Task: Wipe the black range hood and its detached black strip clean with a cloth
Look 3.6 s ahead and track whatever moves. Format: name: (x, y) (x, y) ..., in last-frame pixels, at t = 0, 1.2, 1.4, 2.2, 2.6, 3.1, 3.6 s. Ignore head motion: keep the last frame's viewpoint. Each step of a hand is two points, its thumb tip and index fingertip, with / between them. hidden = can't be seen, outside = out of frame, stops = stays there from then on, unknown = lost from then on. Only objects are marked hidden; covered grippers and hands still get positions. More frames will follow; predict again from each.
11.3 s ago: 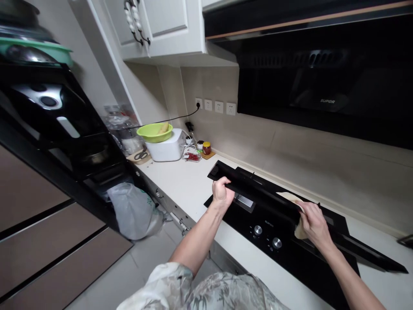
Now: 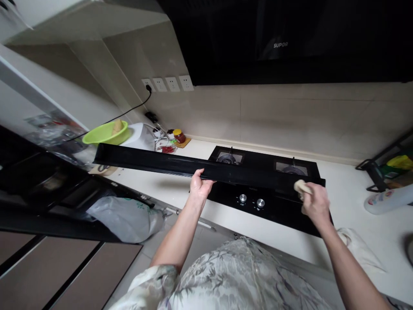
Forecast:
long black range hood strip: (206, 171) (183, 169) (191, 173) (199, 179) (201, 182) (193, 190) (191, 182)
pale yellow wiping cloth: (301, 188) (285, 191) (283, 192) (305, 207) (307, 208) (323, 220) hidden
left hand: (206, 170)/(205, 165) (209, 174)/(213, 171) (211, 174)/(213, 172) (222, 189)/(217, 172) (228, 194)/(223, 174) (232, 199)/(226, 179) (229, 199)/(226, 178)

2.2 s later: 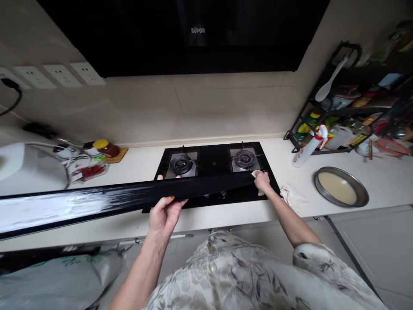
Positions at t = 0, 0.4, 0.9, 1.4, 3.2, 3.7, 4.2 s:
long black range hood strip: (139, 196) (149, 197) (140, 210) (127, 204) hidden (220, 182) (228, 186)
pale yellow wiping cloth: (258, 180) (259, 181) (271, 185) hidden (159, 185) (177, 174) (125, 184)
left hand: (174, 196)/(164, 179) (182, 199)/(172, 179) (187, 202)/(176, 183) (183, 203)/(175, 182) unknown
right hand: (257, 179)/(255, 174) (258, 174)/(257, 174) (267, 176)/(267, 176) unknown

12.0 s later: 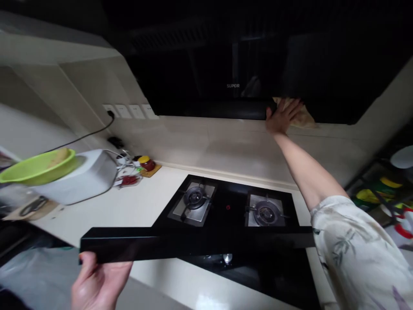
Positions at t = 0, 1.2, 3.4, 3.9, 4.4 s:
long black range hood strip: (200, 242) (199, 218) hidden hidden (197, 217)
pale yellow wiping cloth: (298, 114) (170, 112) (163, 109) (174, 111) (186, 106)
left hand: (85, 247)/(90, 240) (156, 213)/(163, 207) unknown
right hand: (270, 104)/(271, 102) (169, 120)/(165, 116) (169, 111)/(169, 103) (176, 112)/(178, 101) (180, 114)/(176, 107)

